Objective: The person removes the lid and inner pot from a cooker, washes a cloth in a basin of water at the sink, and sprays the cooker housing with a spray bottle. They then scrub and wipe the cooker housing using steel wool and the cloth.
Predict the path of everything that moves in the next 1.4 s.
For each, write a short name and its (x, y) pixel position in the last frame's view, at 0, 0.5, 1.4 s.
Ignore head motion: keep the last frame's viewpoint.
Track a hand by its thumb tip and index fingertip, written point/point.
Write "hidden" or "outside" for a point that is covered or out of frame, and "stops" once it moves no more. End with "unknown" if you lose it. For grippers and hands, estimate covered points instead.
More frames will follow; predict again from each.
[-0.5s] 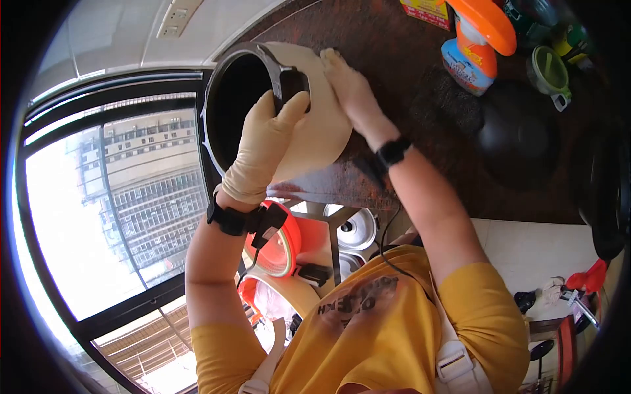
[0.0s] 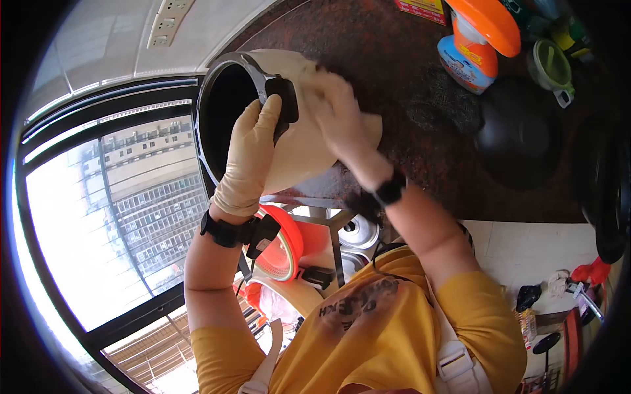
cream cooker housing: (268, 120) (269, 120) (255, 125)
beige cleaning cloth: (325, 98) (337, 117) (301, 124)
left hand: (276, 95)/(290, 102) (276, 98)/(286, 106) (267, 85)/(284, 91)
right hand: (309, 97)/(301, 84) (329, 112)/(325, 104) (285, 140)/(291, 129)

